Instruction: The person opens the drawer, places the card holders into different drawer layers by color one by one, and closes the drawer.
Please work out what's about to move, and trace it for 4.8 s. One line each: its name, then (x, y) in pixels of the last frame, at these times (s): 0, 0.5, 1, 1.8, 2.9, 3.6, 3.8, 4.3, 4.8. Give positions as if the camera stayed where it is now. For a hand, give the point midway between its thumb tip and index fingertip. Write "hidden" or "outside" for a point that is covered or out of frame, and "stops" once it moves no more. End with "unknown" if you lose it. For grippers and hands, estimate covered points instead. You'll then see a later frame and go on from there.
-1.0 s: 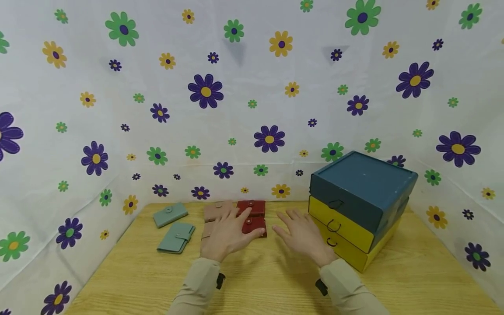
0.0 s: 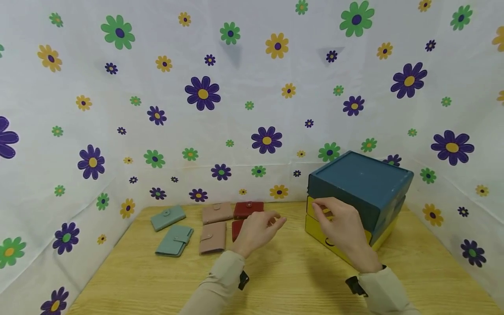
blue plastic drawer: (342, 196) (342, 196) (342, 196) (342, 196) (342, 202) (336, 206) (336, 206) (335, 206) (329, 208)
left hand: (275, 215) (284, 213) (297, 209) (307, 206) (320, 206) (314, 212) (313, 213) (308, 213) (299, 215)
right hand: (301, 203) (324, 191) (354, 183) (364, 194) (365, 197) (364, 197) (364, 197) (362, 197) (358, 197)

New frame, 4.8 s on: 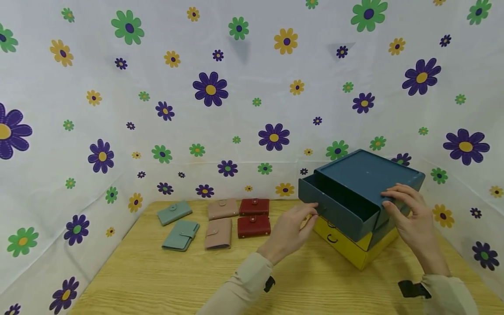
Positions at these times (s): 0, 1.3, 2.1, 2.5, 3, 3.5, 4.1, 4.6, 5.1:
blue plastic drawer: (337, 207) (330, 213) stops
left hand: (306, 214) (292, 224) (289, 224) (288, 225) (287, 224) (270, 209) (257, 205) (248, 207) (244, 217)

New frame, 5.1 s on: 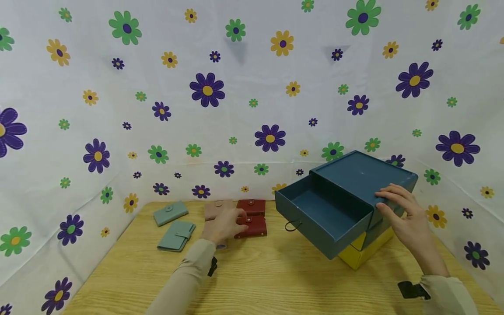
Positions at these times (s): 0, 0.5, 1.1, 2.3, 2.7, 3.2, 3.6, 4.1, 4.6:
red card holder: (253, 226) (254, 226) (257, 228) (257, 229) (255, 225) (252, 211) (250, 198) (254, 181) (268, 171)
left hand: (240, 217) (239, 225) (240, 230) (241, 230) (241, 220) (238, 208) (235, 197) (238, 184) (250, 176)

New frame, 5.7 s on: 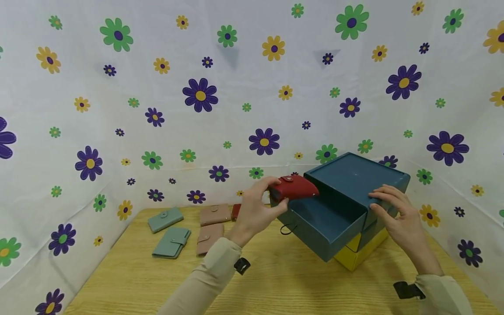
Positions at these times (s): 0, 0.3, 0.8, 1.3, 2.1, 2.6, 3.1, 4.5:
red card holder: (295, 188) (300, 191) (307, 192) (311, 194) (312, 205) stops
left hand: (276, 190) (283, 191) (292, 188) (299, 188) (298, 186) (287, 180) (270, 181) (235, 210)

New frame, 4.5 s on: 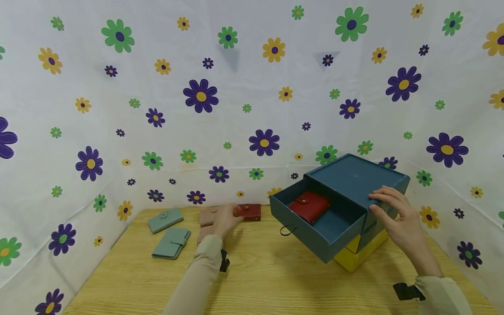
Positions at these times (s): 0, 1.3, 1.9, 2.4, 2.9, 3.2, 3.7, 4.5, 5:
red card holder: (249, 212) (253, 217) (253, 221) (253, 224) (253, 222) (255, 223) (252, 219) (251, 192) (253, 180)
left hand: (235, 211) (238, 222) (240, 225) (240, 228) (241, 229) (241, 228) (240, 220) (239, 195) (237, 185)

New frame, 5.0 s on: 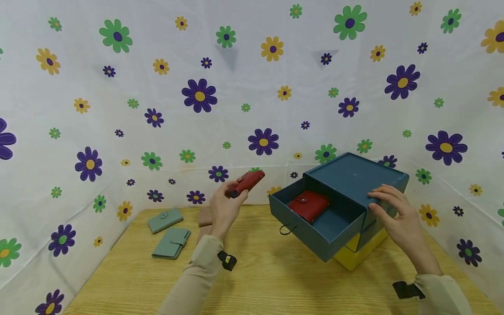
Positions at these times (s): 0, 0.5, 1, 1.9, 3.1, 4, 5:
red card holder: (246, 183) (255, 175) (274, 177) (303, 199) (331, 209) (337, 221) (334, 220)
left hand: (236, 185) (242, 178) (258, 181) (285, 196) (320, 204) (323, 197) (286, 200)

